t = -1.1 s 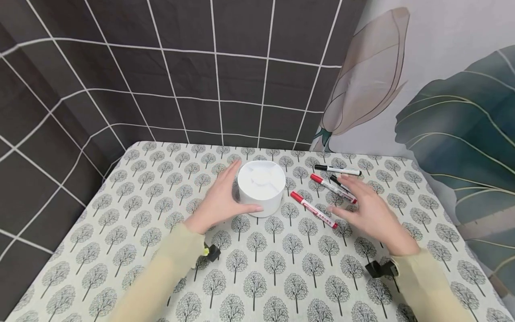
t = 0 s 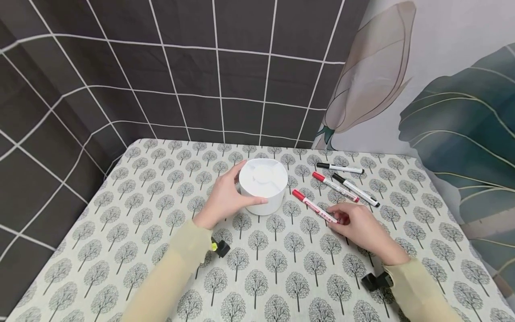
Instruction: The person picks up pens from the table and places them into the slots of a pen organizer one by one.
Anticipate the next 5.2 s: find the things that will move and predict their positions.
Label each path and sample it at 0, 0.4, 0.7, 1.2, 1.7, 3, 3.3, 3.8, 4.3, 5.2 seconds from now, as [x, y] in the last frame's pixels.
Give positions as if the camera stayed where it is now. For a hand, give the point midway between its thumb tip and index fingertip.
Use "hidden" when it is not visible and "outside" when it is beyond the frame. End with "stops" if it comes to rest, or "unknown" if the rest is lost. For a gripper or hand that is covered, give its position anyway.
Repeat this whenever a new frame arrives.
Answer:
red-capped marker: [315, 207] [315, 204] [313, 202] [322, 186] [324, 156] [279, 170] stops
right hand: [332, 220] [335, 216] [337, 211] [348, 189] [351, 152] [291, 147] [303, 143] [331, 143] [353, 156] [353, 194]

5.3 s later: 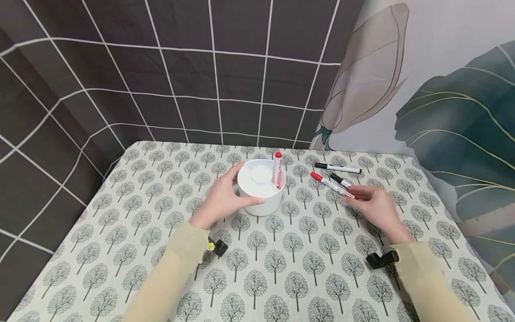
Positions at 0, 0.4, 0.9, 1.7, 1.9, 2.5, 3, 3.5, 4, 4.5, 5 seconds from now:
red-capped marker: [333, 186] [331, 188] [331, 186] [332, 178] [333, 174] [330, 158] [305, 156] [287, 170] [257, 158] stops
right hand: [350, 194] [351, 199] [351, 198] [357, 181] [358, 177] [358, 152] [329, 144] [297, 156] [310, 155] [351, 165] [377, 177]

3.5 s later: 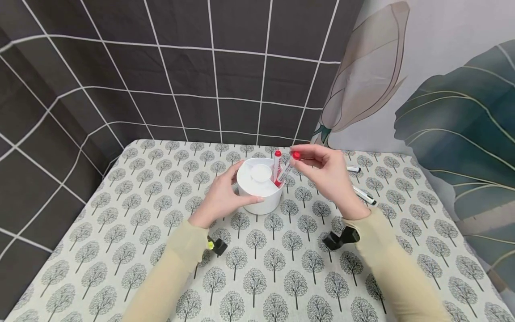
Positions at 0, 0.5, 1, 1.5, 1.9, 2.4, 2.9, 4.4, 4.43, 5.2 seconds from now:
red-capped marker: [286, 170] [256, 157] stops
black-capped marker: [360, 193] [360, 193] [360, 193] [360, 193] [360, 193] [360, 193] [353, 188] [330, 152] [328, 151] [301, 148]
right hand: [297, 155] [309, 154] [351, 164] [376, 176] [378, 177] [375, 189] [369, 195] [355, 151] [353, 149] [319, 135]

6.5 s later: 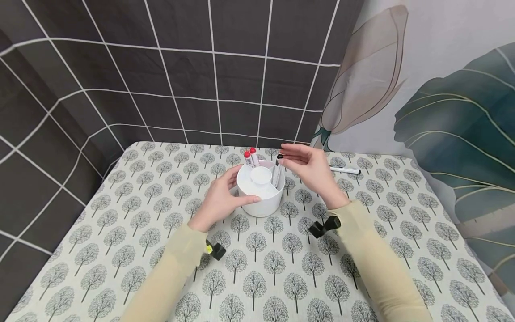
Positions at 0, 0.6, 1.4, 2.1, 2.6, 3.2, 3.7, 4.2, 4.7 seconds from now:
black-capped marker: [341, 170] [341, 170] [341, 170] [341, 170] [341, 170] [341, 169] [341, 169] [345, 164] [357, 161]
right hand: [284, 154] [297, 153] [326, 171] [360, 175] [358, 168] [355, 172] [355, 172] [359, 165] [364, 157]

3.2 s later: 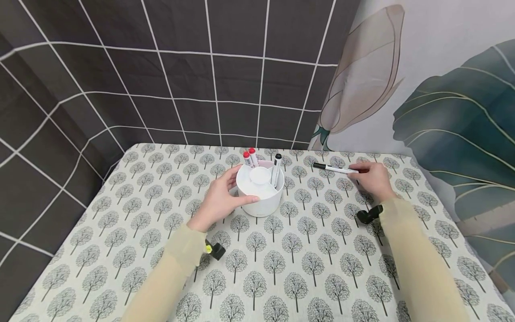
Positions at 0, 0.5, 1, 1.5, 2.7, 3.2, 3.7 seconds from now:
black-capped marker: [336, 169] [336, 168] [339, 165] [346, 162] [327, 151] [307, 154] [289, 168]
right hand: [354, 171] [354, 172] [358, 165] [363, 156] [341, 140] [326, 144] [303, 156]

